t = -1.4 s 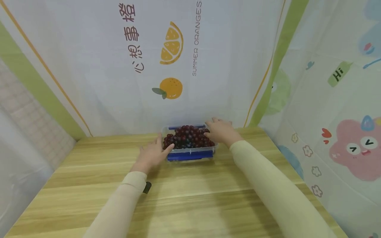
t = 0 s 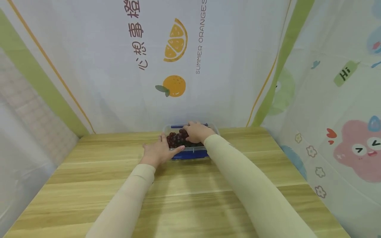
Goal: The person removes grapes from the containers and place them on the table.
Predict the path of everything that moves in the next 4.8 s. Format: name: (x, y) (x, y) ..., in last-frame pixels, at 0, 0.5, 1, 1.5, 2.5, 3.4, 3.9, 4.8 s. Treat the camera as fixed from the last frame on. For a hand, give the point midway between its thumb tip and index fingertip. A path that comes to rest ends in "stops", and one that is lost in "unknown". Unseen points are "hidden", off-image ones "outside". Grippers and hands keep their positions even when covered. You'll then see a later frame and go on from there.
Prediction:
large red grape bunch: (183, 136) (185, 137) (184, 137) (184, 137) (186, 135) (200, 119) (215, 111) (234, 120)
right hand: (181, 134) (184, 136) (185, 138) (185, 137) (184, 133) (192, 109) (209, 99) (229, 111)

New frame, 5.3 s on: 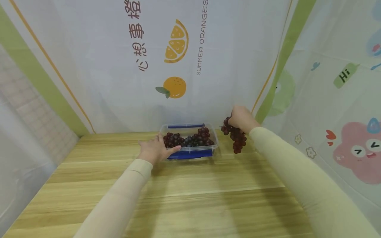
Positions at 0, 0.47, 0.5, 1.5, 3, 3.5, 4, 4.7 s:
large red grape bunch: (236, 134) (231, 139) (231, 139) (231, 145) (235, 133) stops
right hand: (231, 123) (228, 125) (227, 125) (224, 134) (211, 124) (194, 125) (193, 133) (199, 133)

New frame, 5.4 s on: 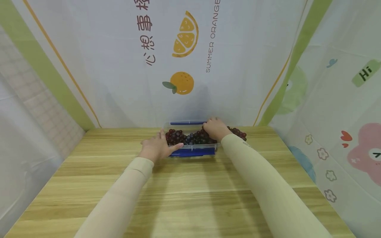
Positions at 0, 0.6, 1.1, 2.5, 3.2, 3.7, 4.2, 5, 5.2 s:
red grape bunch: (205, 137) (206, 136) (205, 136) (203, 138) (202, 137) (202, 137) (207, 135) (209, 125) (211, 122)
right hand: (205, 130) (208, 131) (202, 127) (198, 138) (199, 139) (201, 139) (205, 131) (207, 117) (209, 115)

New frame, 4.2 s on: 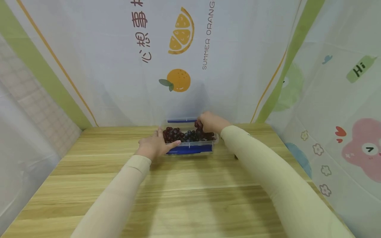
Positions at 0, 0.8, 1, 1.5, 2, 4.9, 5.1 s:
red grape bunch: (204, 132) (201, 122) (200, 120) (221, 118) (232, 115) (280, 150) (278, 149)
right hand: (202, 128) (204, 115) (206, 112) (216, 107) (225, 104) (266, 135) (265, 128)

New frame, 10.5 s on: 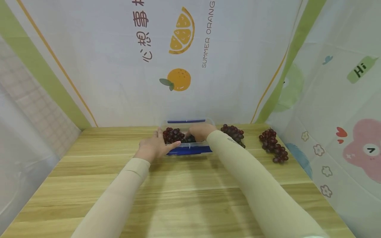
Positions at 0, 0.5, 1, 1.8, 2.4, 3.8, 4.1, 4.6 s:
black grape bunch: (189, 139) (187, 139) (188, 139) (188, 139) (192, 133) (200, 123) (207, 133) (223, 152)
right hand: (189, 138) (188, 140) (188, 140) (187, 140) (192, 129) (201, 113) (206, 119) (221, 135)

